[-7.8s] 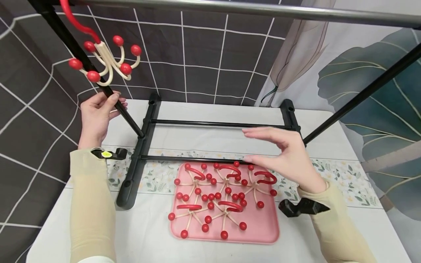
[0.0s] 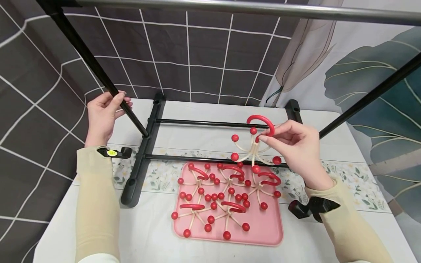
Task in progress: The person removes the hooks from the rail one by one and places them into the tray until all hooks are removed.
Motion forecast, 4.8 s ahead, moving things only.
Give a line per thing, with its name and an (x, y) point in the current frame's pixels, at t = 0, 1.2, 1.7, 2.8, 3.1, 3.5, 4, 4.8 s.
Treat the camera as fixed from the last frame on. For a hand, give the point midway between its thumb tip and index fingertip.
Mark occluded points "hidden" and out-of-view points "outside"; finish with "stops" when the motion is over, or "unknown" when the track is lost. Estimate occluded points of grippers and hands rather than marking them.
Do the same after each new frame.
red and cream multi-prong hook: (255, 145) (274, 207) (267, 211) (266, 214) (263, 215) stops
right hand: (269, 137) (289, 201) (280, 206) (279, 209) (275, 212) (275, 212) (275, 216) (312, 177)

